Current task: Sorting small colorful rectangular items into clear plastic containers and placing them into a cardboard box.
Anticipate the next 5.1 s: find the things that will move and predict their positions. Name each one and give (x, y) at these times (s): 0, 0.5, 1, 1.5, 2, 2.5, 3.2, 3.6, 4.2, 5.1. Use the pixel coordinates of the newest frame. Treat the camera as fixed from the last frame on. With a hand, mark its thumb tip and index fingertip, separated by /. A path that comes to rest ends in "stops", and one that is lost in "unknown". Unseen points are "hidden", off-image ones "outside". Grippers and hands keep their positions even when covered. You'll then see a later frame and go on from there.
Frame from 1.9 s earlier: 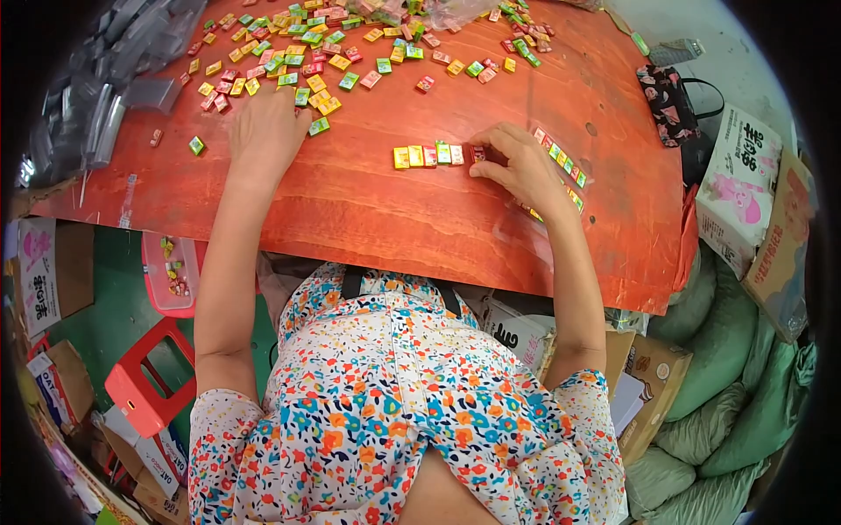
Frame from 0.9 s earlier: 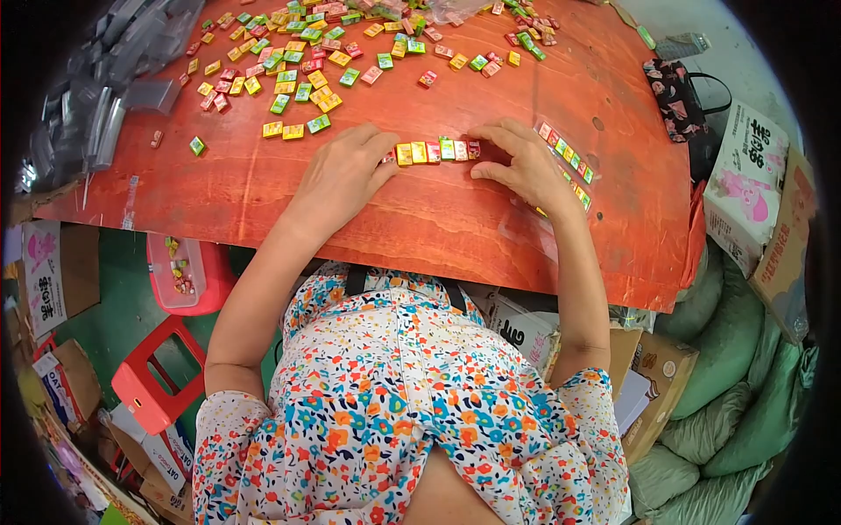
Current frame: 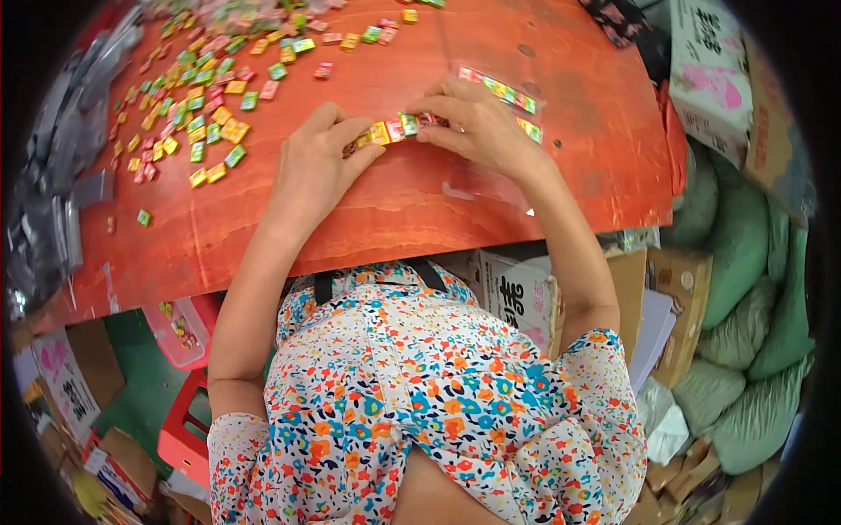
row of colorful wrapped candies: (394, 129) (483, 185) (483, 197) (485, 198) (475, 196) (475, 195) (477, 195) (489, 196) (485, 199) (478, 195)
red wrapped candy: (394, 129) (487, 221) stops
left hand: (374, 148)/(367, 130) (472, 193)/(469, 178) (471, 218)/(478, 181) (465, 225)/(481, 187) (444, 212)/(458, 180) (457, 207)/(465, 186) unknown
right hand: (423, 135)/(411, 111) (504, 199)/(498, 174) (515, 204)/(516, 184) (510, 202)/(511, 189) (508, 207)/(508, 192) (497, 210)/(505, 207) (495, 212)/(500, 206) (529, 204)/(533, 192) (505, 205)/(505, 188) (486, 193)/(488, 181)

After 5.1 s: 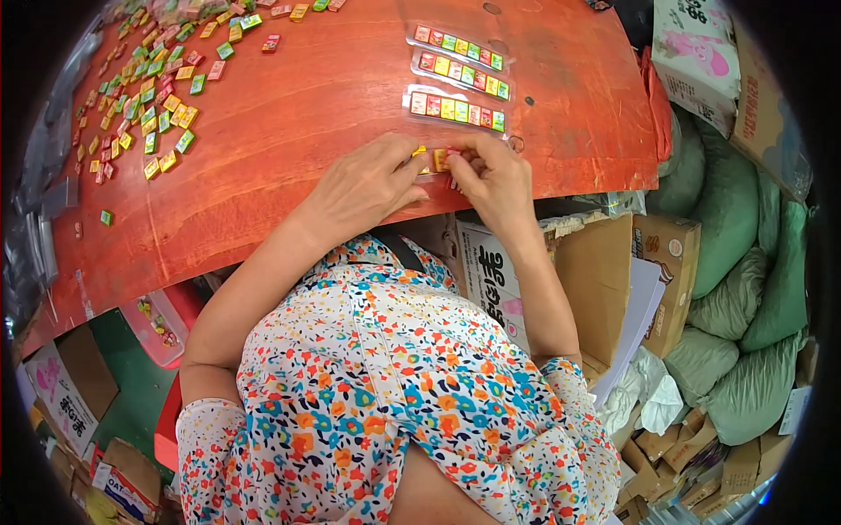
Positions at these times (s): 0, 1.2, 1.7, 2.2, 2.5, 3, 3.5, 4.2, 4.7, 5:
clear tray of colorful candies: (449, 159) (455, 158) (455, 159) (447, 161) (447, 161) (447, 161) (447, 161) (450, 151) (446, 146) (457, 141)
row of colorful wrapped candies: (445, 159) (458, 159) (458, 159) (458, 159) (458, 159) (458, 159) (438, 158) (441, 151) (432, 147) (442, 141)
red wrapped candy: (455, 184) (458, 186) (515, 152) hidden hidden hidden hidden (514, 148) (528, 144) (528, 144)
green wrapped candy: hidden hidden hidden hidden (253, 23) (330, 56) (442, 164) (433, 151) (424, 146) (437, 141)
left hand: (415, 199)/(418, 161) (421, 197)/(433, 158) (420, 196)/(433, 155) (391, 205)/(394, 157) (378, 213)/(372, 167) (364, 205)/(360, 160) (404, 211)/(420, 161) (388, 183)/(397, 143) (388, 146)/(378, 128) (402, 127)/(390, 117)
right hand: (452, 155)/(455, 143) (464, 192)/(465, 173) (519, 163)/(524, 150) (418, 110)/(417, 95) (254, 57)/(245, 42) (331, 61)/(325, 48) (448, 168)/(443, 151) (513, 153)/(518, 134) (487, 157)/(501, 140) (499, 147)/(507, 136)

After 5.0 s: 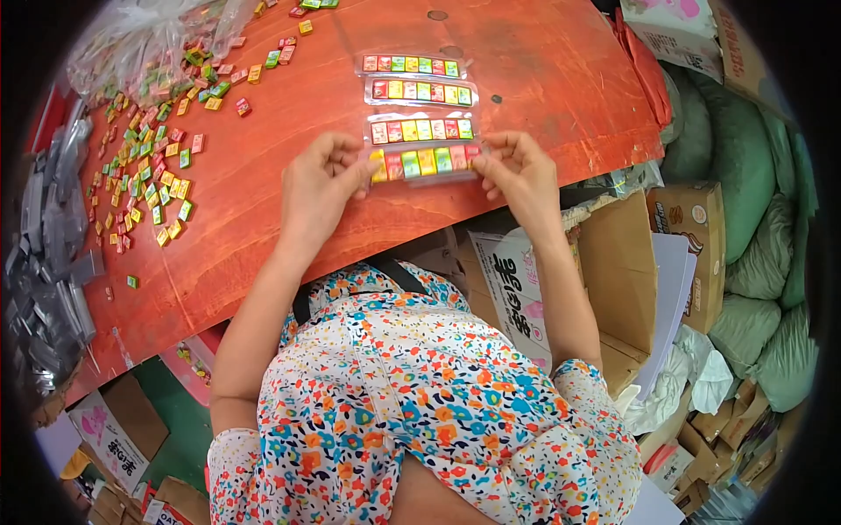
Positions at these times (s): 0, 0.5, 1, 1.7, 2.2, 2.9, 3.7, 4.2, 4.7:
clear tray of colorful candies: (423, 161) (420, 137) (418, 89) (419, 61) (528, 145) (590, 289) (571, 264) (567, 262) (577, 255)
clear tray of colorful candies: (422, 130) (420, 145) (418, 97) (415, 69) (506, 144) (585, 291) (566, 266) hidden hidden
clear tray of colorful candies: (422, 92) (422, 92) (418, 103) (415, 73) (510, 152) (583, 291) (566, 266) hidden hidden
clear tray of colorful candies: (411, 64) (411, 64) (411, 64) (416, 78) (514, 159) (581, 292) (564, 267) hidden hidden
row of colorful wrapped candies: (423, 161) (419, 139) (418, 92) (415, 63) (491, 133) (584, 289) (564, 266) (560, 263) (568, 255)
green wrapped candy: (410, 164) (404, 138) (405, 89) hidden hidden hidden hidden hidden hidden
left hand: (373, 160)/(362, 151) (386, 132)/(365, 123) (390, 83)/(362, 73) (379, 51)/(359, 67) (484, 107)/(477, 108) (505, 222)/(532, 190) unknown
right hand: (475, 155)/(483, 142) (462, 136)/(476, 122) (457, 94)/(478, 87) (444, 63)/(466, 57) (554, 160)/(540, 149) (590, 299)/(590, 300) (574, 275)/(569, 278) (571, 272)/(571, 280) (562, 263)/(572, 257)

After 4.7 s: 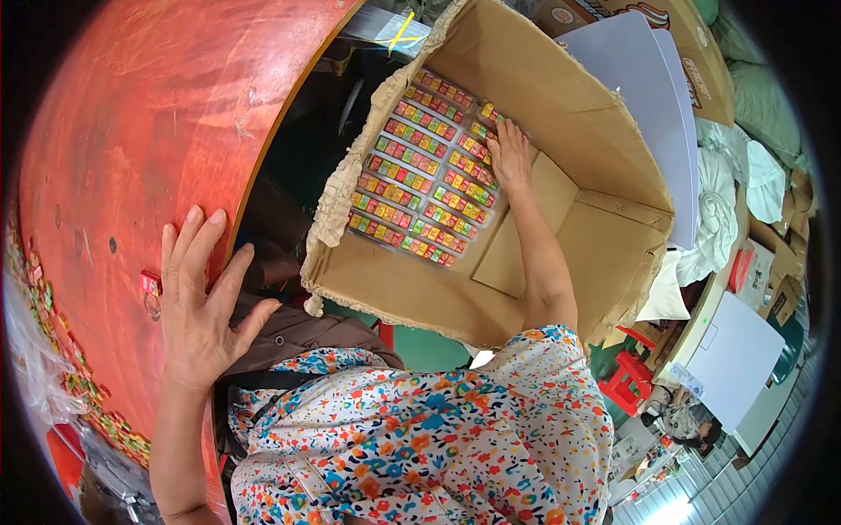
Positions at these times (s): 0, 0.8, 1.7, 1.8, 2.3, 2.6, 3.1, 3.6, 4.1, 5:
large clear plastic bag of candies: (34, 348) (34, 348) (34, 348) (34, 348) (35, 378) (28, 355) (33, 354) (28, 334) (29, 364) hidden
left hand: (263, 299)/(242, 248) (296, 286)/(272, 244) (181, 388)/(147, 382) (151, 404)/(131, 394) (67, 375)/(62, 372) (75, 370)/(76, 370) (70, 353)/(71, 350) (68, 329)/(68, 328) (69, 345)/(62, 344) (57, 315)/(57, 306)
right hand: (487, 139)/(499, 120) (503, 120)/(520, 105) (44, 267)/(37, 249) (61, 288)/(52, 271) (55, 373)/(54, 372) (53, 356)/(54, 350) (36, 305)/(31, 307) unknown

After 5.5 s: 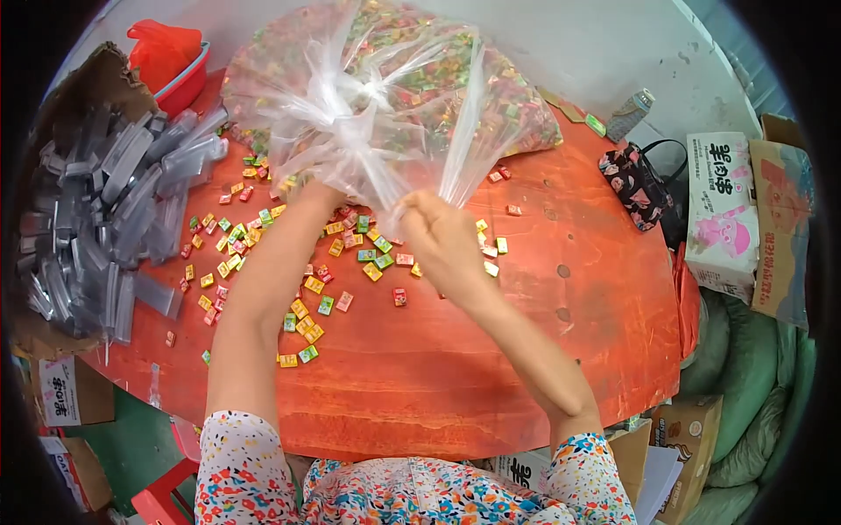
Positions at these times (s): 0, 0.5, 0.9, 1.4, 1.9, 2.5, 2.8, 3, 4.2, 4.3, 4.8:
large clear plastic bag of candies: (381, 105) (401, 114) (377, 116) (378, 117) (396, 116) (384, 121) (390, 127) (382, 132) (370, 112) stops
stack of empty clear plastic trays: (156, 295) (156, 295) (156, 295) (156, 295) (156, 295) (156, 295) (156, 295) (156, 295) (164, 307) (150, 297) (272, 365)
left hand: (391, 159)/(386, 154) (373, 113)/(365, 115) (398, 218)/(385, 208) (435, 176)/(429, 161) (444, 158)/(446, 152) (464, 176)/(461, 159) (417, 226)/(396, 206) (398, 240)/(390, 194) (162, 271)/(130, 270) (163, 275)/(136, 263) (271, 357)/(241, 295)
right hand: (407, 208)/(398, 209) (380, 200)/(365, 206) (433, 194)/(416, 195) (473, 160)/(459, 149) (432, 211)/(415, 206) (482, 169)/(468, 159) (494, 142)/(485, 134) (470, 186)/(471, 160) (383, 295)/(377, 245) (393, 283)/(386, 235) (305, 369)/(300, 313)

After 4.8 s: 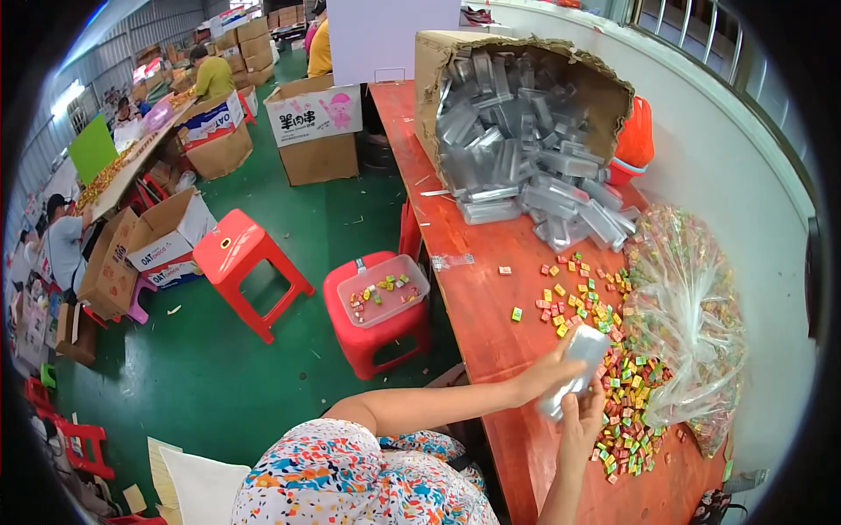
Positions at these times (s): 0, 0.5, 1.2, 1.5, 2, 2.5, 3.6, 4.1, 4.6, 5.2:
stack of empty clear plastic trays: (574, 371) (581, 425) (580, 453) (600, 496) (628, 497) (627, 497) (631, 486) stops
empty clear plastic tray: hidden hidden hidden (643, 509) (669, 505) stops
empty clear plastic tray: hidden hidden hidden hidden hidden hidden hidden (626, 498) (656, 495) (656, 495)
left hand: (582, 369)/(582, 326) (581, 441)/(594, 394) (575, 475)/(592, 442) (589, 513)/(611, 482) (621, 512)/(635, 484) (622, 509)/(635, 483) (629, 498)/(640, 472) stops
right hand: (569, 393)/(590, 372) (577, 446)/(583, 443) (621, 493)/(618, 498) (637, 514)/(638, 517) (645, 505)/(645, 507) (616, 517)/(612, 518) (646, 508)/(646, 516) (626, 507)/(619, 509) (636, 509)/(638, 512) (637, 511)/(636, 514)

